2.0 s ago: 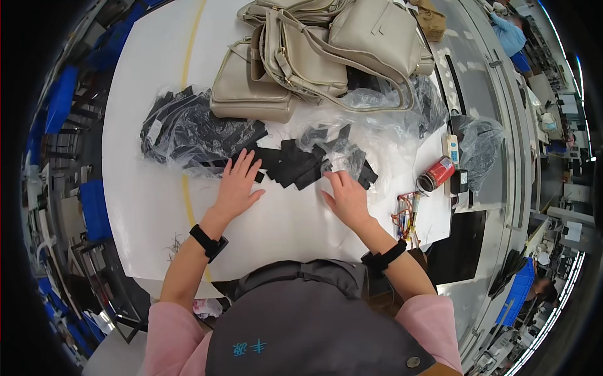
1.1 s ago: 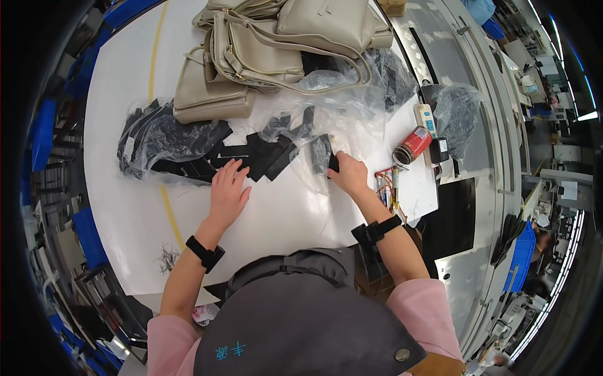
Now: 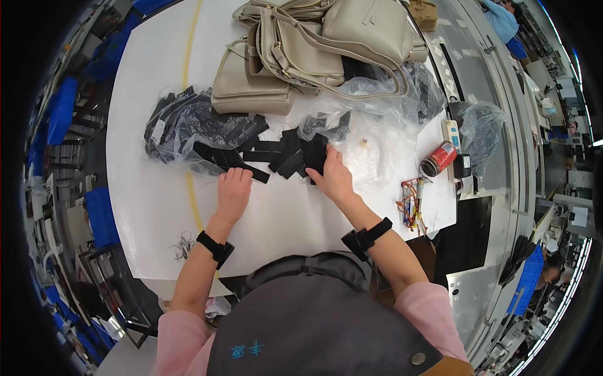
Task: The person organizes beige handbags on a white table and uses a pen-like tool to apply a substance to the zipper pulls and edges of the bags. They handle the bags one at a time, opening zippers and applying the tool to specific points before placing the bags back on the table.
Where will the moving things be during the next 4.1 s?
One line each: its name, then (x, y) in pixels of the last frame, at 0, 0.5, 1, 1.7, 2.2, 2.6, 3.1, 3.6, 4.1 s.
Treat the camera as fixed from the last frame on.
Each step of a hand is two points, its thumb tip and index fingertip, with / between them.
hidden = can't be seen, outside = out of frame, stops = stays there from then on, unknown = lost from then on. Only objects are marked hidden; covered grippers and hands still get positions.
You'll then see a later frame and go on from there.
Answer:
clear plastic bag of black strips: (196, 128) (185, 122) (188, 128) (189, 132) (193, 132) (196, 131) (192, 133) (182, 138) (185, 144)
pile of black fabric strips: (294, 155) (245, 154) (238, 144) (237, 148) (237, 148) (245, 137) (224, 142) (188, 166) (188, 166)
few black fabric strips: hidden (285, 128) (285, 128) (280, 143) (281, 142) (235, 167) hidden hidden hidden
clump of black thread scraps: (183, 247) (183, 247) (183, 247) (183, 247) (183, 247) (183, 247) (183, 247) (179, 257) (186, 284)
left hand: (251, 182)/(249, 176) (218, 163)/(203, 145) (223, 178)/(197, 171) (244, 180)/(208, 170) (233, 182)/(216, 174) (239, 187)/(235, 186) (205, 180)/(203, 179) (221, 231)/(199, 211) (187, 289)/(172, 286)
right hand: (308, 170)/(328, 146) (265, 171)/(269, 143) (219, 163)/(212, 141) (283, 159)/(286, 124) (290, 151)/(296, 136) (230, 170)/(231, 154) (256, 131)/(259, 125) (213, 119)/(218, 121) (278, 161)/(287, 159)

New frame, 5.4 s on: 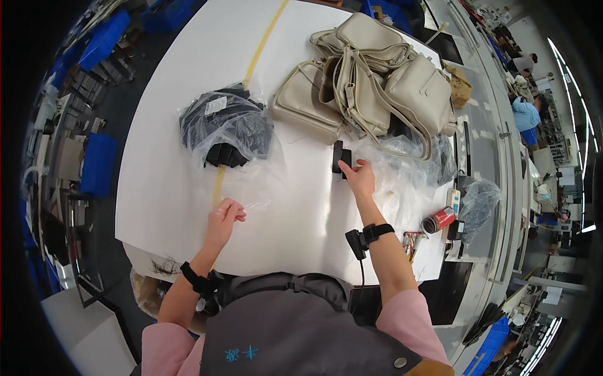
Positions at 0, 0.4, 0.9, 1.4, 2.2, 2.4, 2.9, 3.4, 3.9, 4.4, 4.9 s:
clear plastic bag of black strips: (228, 130) (229, 128) (227, 128) (205, 109) (202, 87) (207, 79) (203, 231) (449, 109) (486, 163) (469, 157) (469, 157)
beige handbag with zipper pulls: (305, 101) (305, 101) (305, 101) (306, 94) (291, 128) (285, 152) (291, 155) (291, 155) (291, 155) (287, 152) (261, 158)
beige handbag with front tassel: (421, 92) (421, 92) (421, 92) (421, 92) (421, 92) (421, 92) (421, 92) (421, 92) (421, 92) (421, 92) (399, 97)
beige handbag with front pocket: hidden hidden hidden hidden hidden hidden hidden hidden (441, 117) (441, 117) (429, 116)
left hand: (235, 203)/(241, 209) (237, 206)/(242, 213) (226, 188)/(232, 197) (146, 117)/(153, 122) (139, 96)/(149, 100) (145, 104)/(153, 118) (146, 231)/(162, 230) (206, 166)/(211, 169) (262, 191)/(260, 185) (308, 187)/(298, 163) (284, 209)/(277, 177)
right hand: (340, 165)/(358, 164) (328, 172)/(340, 172) (273, 143)/(286, 132) (312, 125)/(313, 106) (296, 170)/(302, 143) (274, 185)/(289, 141) (199, 193)/(197, 175) (500, 114)/(493, 108) (502, 151)/(503, 147) (458, 123)/(469, 120) (423, 112)/(429, 105)

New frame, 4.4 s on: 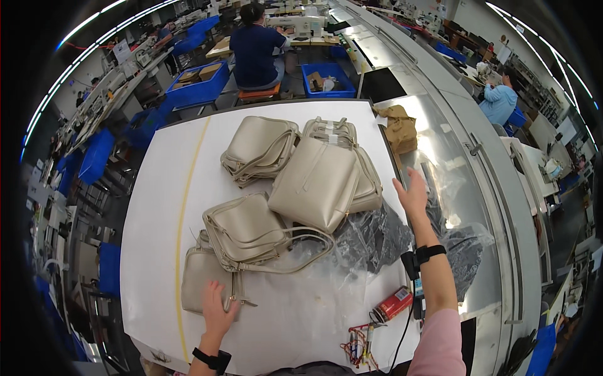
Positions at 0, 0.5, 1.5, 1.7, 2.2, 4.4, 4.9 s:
beige handbag with zipper pulls: (207, 280) (200, 283) (164, 315) (164, 314) (163, 313) (161, 318) (161, 322)
beige handbag with front tassel: (316, 183) (305, 190) (244, 277) stops
beige handbag with front pocket: (366, 186) (353, 192) (281, 318) stops
beige handbag with front pocket: (261, 144) (261, 144) (256, 142) (259, 141) (233, 161) (299, 251) (299, 251)
plain beige handbag: (251, 174) (251, 174) (251, 174) (251, 174) (239, 202) (275, 199) (275, 199)
beige handbag with bundled strap: (330, 133) (330, 133) (330, 133) (330, 133) (330, 133) (329, 144) (333, 149)
left hand: (236, 304)/(221, 287) (231, 319)/(218, 295) (192, 343)/(179, 323) (194, 344)/(181, 326) (190, 339)/(178, 321) (189, 345)/(174, 325) (187, 346)/(172, 325)
right hand: (396, 181)/(410, 170) (349, 191)/(358, 177) (291, 160)/(304, 164) (296, 165)/(303, 166) (301, 218)/(301, 222) (323, 160)/(328, 145) (327, 164)/(333, 162)

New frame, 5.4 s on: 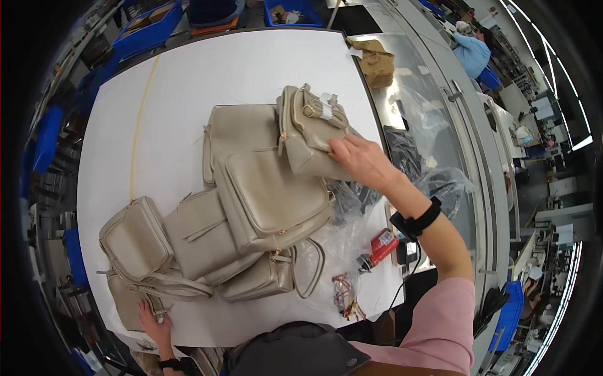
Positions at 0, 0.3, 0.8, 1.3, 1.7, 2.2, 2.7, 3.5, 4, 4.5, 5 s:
beige handbag with bundled strap: (316, 132) (320, 140) (328, 137) stops
left hand: (162, 318)/(144, 300) (157, 311)/(141, 296) (154, 312)/(144, 299) (157, 312)/(146, 298) (202, 352)/(192, 349) outside (304, 371)/(313, 368) (314, 365)/(319, 362) (306, 358)/(315, 358) (293, 369)/(300, 366) (229, 349)/(228, 341)
right hand: (334, 155)/(335, 146) (339, 177)/(337, 159) (318, 241)/(316, 221) (274, 278)/(271, 271) (232, 339)/(231, 334) (228, 343)/(232, 340) (235, 341)/(235, 338) (246, 334)/(245, 331) (249, 319)/(252, 317) (252, 317)/(257, 314) (249, 358)/(252, 353)

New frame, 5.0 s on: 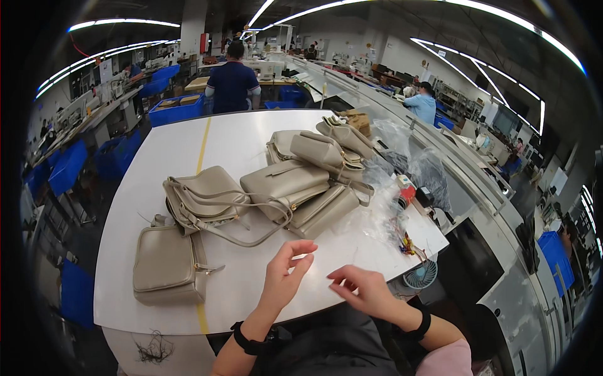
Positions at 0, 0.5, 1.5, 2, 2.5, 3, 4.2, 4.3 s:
corded pen-like tool: hidden hidden (404, 237) (387, 221) (346, 227) (345, 227) (339, 237) (335, 241)
left hand: (312, 258)/(312, 245) (238, 271)/(229, 253) (189, 288)/(179, 270) (334, 277)/(330, 259) (359, 252)/(359, 247) (358, 250)/(357, 247) (356, 259)/(360, 256) (357, 261)/(361, 258)
right hand: (334, 287)/(336, 279) (386, 250)/(389, 241) (406, 236)/(411, 234) (392, 229)/(393, 226) (386, 188)/(387, 187) (401, 181)/(404, 185) (357, 286)/(356, 259) (357, 281)/(360, 254)

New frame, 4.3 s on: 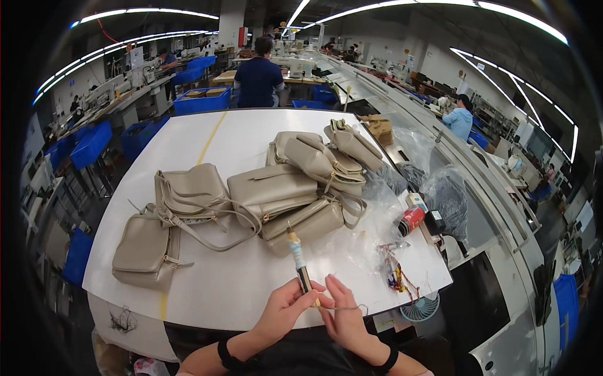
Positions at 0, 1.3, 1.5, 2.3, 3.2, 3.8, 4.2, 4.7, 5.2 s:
beige handbag with zipper pulls: (146, 250) (146, 250) (146, 250) (139, 250) (130, 250) (132, 251) (238, 278) (251, 290) (269, 322)
beige handbag with front tassel: (271, 190) (272, 188) (273, 182) (266, 175) stops
beige handbag with front pocket: (303, 226) (306, 226) (305, 220) (291, 212) stops
corded pen-like tool: (300, 263) (401, 252) (406, 248) (330, 280) (316, 288) (331, 284) (340, 278) (324, 292) (350, 317)
left hand: (313, 293)/(322, 290) (277, 253)/(273, 220) (274, 244)/(269, 213) (178, 275)/(169, 249) (139, 277)/(132, 258) (89, 282)/(92, 272) (192, 297)/(191, 285) (227, 316)/(211, 294) (244, 353)/(238, 346)
right hand: (321, 311)/(328, 283) (390, 251)/(398, 242) (395, 248)/(404, 237) (326, 285)/(326, 266) (309, 293)/(307, 278) (324, 288)/(318, 272) (323, 285)/(323, 270) (295, 316)/(316, 278) (307, 341)/(333, 313)

